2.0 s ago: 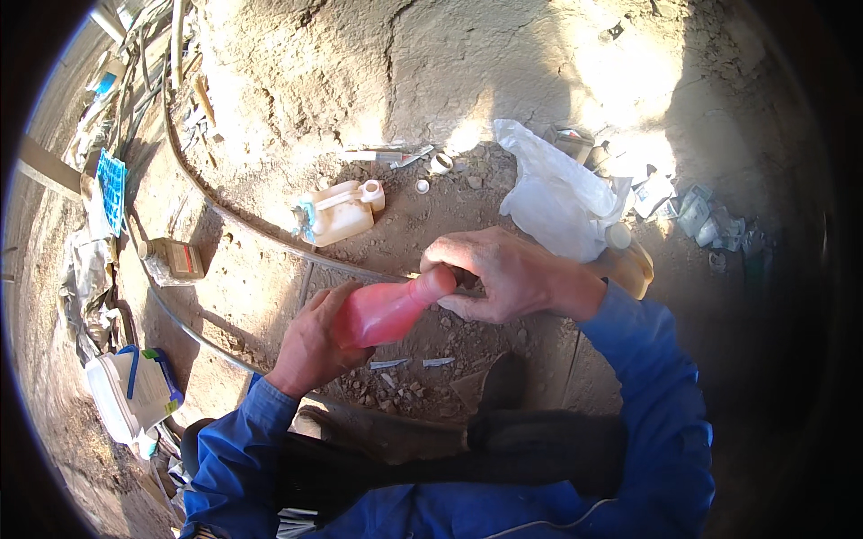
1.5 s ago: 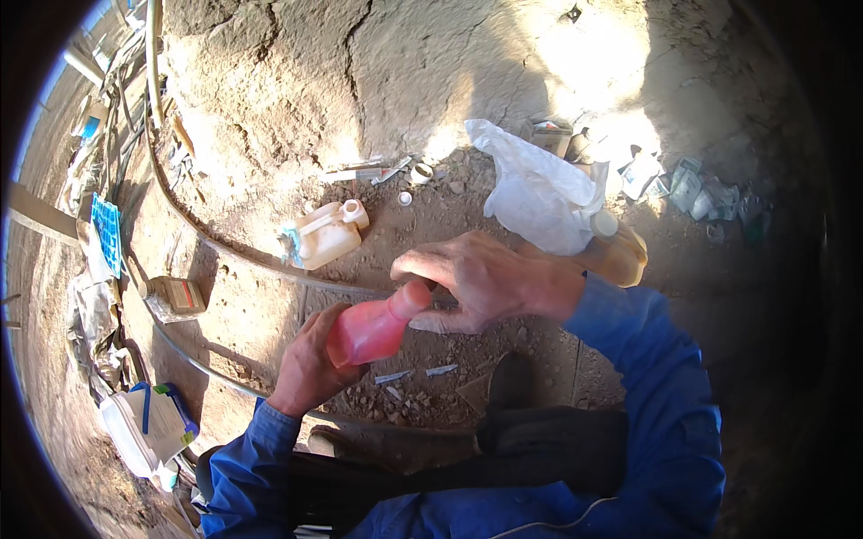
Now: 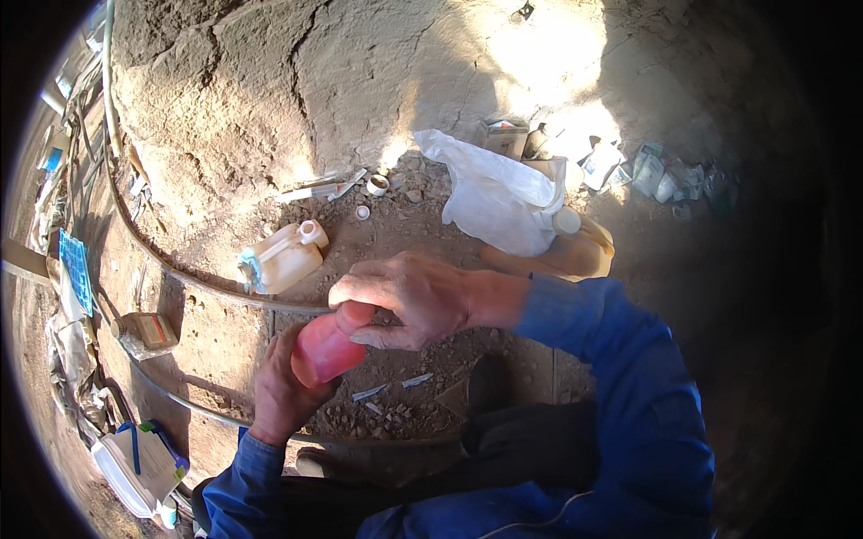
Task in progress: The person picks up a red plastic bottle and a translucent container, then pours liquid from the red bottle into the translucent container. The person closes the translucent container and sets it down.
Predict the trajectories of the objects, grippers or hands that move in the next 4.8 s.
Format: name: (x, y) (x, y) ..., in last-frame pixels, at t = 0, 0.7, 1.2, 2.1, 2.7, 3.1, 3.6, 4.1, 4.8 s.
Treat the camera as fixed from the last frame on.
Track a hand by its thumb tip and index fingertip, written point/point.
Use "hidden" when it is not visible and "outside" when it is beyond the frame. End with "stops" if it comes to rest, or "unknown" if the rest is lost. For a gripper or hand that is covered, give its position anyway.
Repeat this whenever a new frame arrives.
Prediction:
red plastic bottle: (329, 345) (336, 331) (432, 146) (432, 136) stops
translucent plastic container: (285, 257) (285, 257) (285, 257) (285, 257) (277, 259) (189, 219) (99, 234) (74, 237) (66, 241)
left hand: (337, 376)/(301, 326) (343, 375)/(301, 313) (310, 356)/(277, 308) (277, 273)/(269, 237) (247, 268)/(236, 260) (145, 272)/(148, 250) (76, 313)/(82, 287) (60, 324)/(68, 296) (55, 328)/(59, 299)
right hand: (357, 336)/(360, 307) (357, 311)/(355, 279) (448, 118)/(446, 99) (395, 336)/(392, 313) (410, 357)/(407, 345) (407, 369)/(400, 361) (418, 376)/(411, 367) stops

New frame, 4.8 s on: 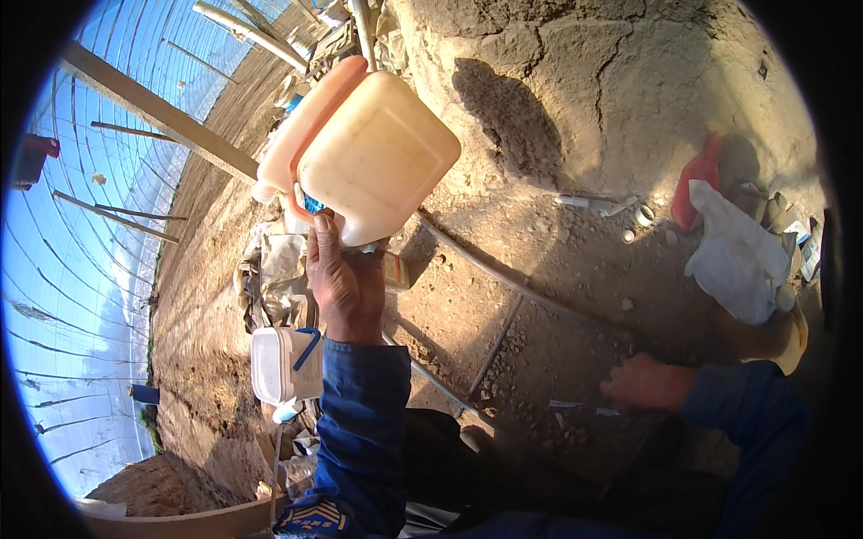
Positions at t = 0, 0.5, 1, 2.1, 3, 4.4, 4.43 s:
translucent plastic container: (364, 154) (366, 152) (365, 152) (350, 148) (344, 148) (331, 150) (331, 150)
left hand: (316, 217)/(328, 198) (316, 218)/(327, 198) (315, 217)/(328, 197) (305, 221)/(318, 195) (300, 218)/(317, 195) (295, 223)/(310, 195) (294, 223)/(310, 195)

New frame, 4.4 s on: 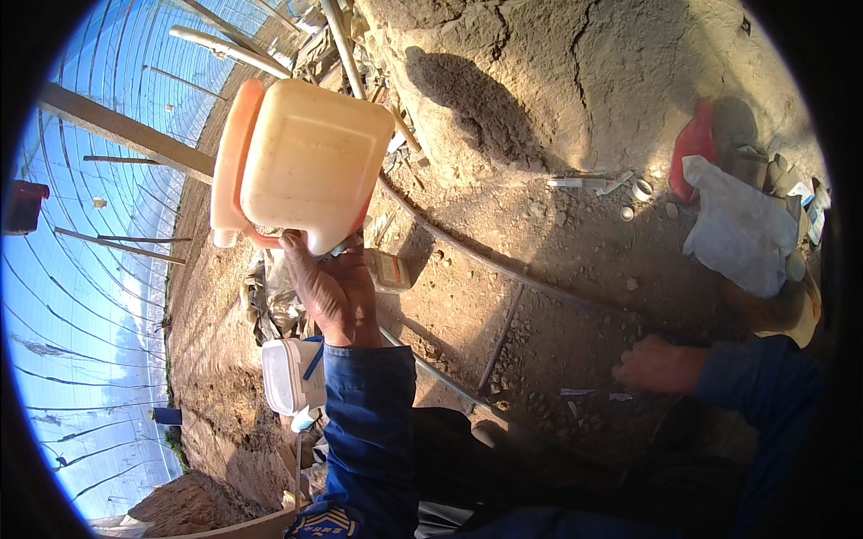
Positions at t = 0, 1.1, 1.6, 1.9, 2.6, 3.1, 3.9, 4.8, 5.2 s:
translucent plastic container: (305, 163) (409, 184) (519, 254) (571, 262) (582, 248) (583, 242) (607, 269) (565, 237) (568, 243)
left hand: (277, 240)/(291, 210) (349, 215)/(364, 211) (473, 242)/(481, 249) (523, 239)/(525, 248) (537, 221)/(540, 239) (565, 237)/(552, 239) (580, 269)/(580, 257) (540, 229)/(533, 218) (540, 234)/(532, 222)
right hand: (633, 384)/(629, 377) (635, 382)/(635, 377) (639, 381)/(637, 374) (650, 387)/(648, 379) (664, 394)/(662, 388) (665, 396)/(662, 390) (665, 398)/(661, 386) (665, 395)/(664, 387) (666, 392)/(655, 377)

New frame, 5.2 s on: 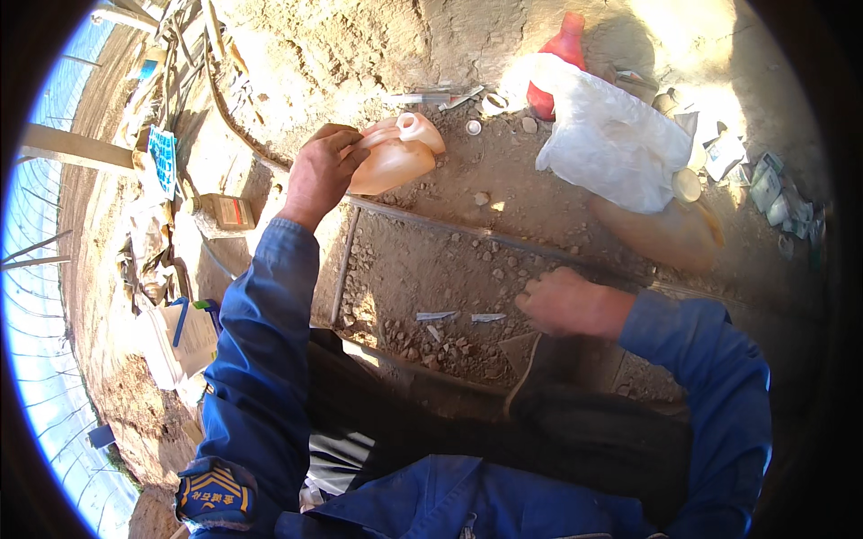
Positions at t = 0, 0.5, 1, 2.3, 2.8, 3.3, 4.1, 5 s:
round beige jug cap: (686, 185) (686, 185) (686, 185) (687, 187) (691, 188) (690, 182) (558, 216) (527, 128)
left hand: (365, 150)/(358, 139) (358, 159)/(353, 146) (387, 171)/(376, 144) (455, 280)/(460, 256) unknown
right hand: (537, 312)/(522, 296) (527, 308)/(519, 297) (532, 311)/(528, 301) (681, 205)/(688, 168) (694, 206)/(692, 170) (691, 201)/(691, 170) (550, 222)/(560, 210) (670, 214)/(674, 142)

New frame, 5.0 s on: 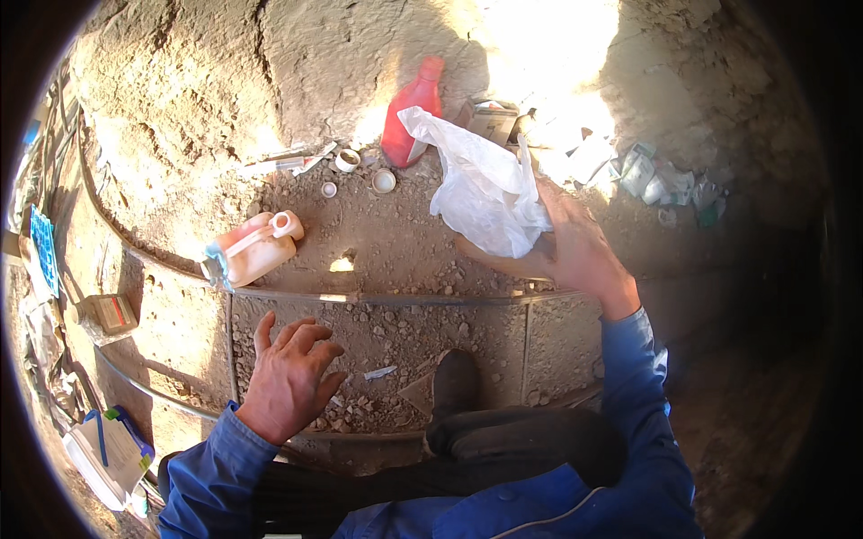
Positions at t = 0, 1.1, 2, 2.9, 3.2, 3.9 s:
large yellow plastic jug: (519, 256) (519, 256) (519, 256) (524, 255) (502, 305) (279, 426)
white plastic bag: (483, 186) (471, 140) (428, 164) stops
left hand: (337, 380)/(337, 353) (340, 381)/(339, 356) (325, 390)/(323, 359) (329, 415)/(326, 386) (285, 369)/(278, 349) (213, 352)/(201, 312)
right hand: (539, 241)/(538, 174) (486, 184)/(451, 179) (497, 254)/(508, 216) (576, 251)/(578, 245) (591, 284)/(600, 282) (366, 376)/(372, 357)

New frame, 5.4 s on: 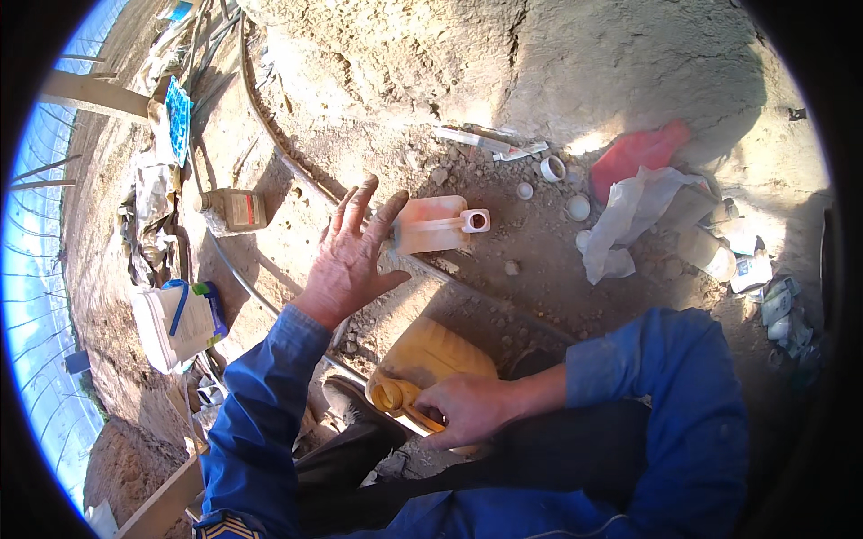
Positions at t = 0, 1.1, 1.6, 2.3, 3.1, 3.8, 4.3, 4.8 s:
translucent plastic container: (433, 225) (407, 209) (409, 207) (400, 208) stops
large yellow plastic jug: (431, 375) (437, 376) (436, 383) (437, 386) (435, 388) (412, 372) (406, 339) (388, 344)
left hand: (397, 278)/(401, 193) (370, 192)/(402, 188) (370, 187)/(415, 166) (356, 194)/(399, 160) (360, 334)/(362, 325) unknown
right hand: (426, 446)/(429, 421) (442, 436)/(440, 405) (444, 431)/(442, 398) (453, 421)/(453, 395) (451, 410)/(459, 393) (453, 360)/(453, 358) (455, 314)/(455, 326) (436, 309)/(436, 321)

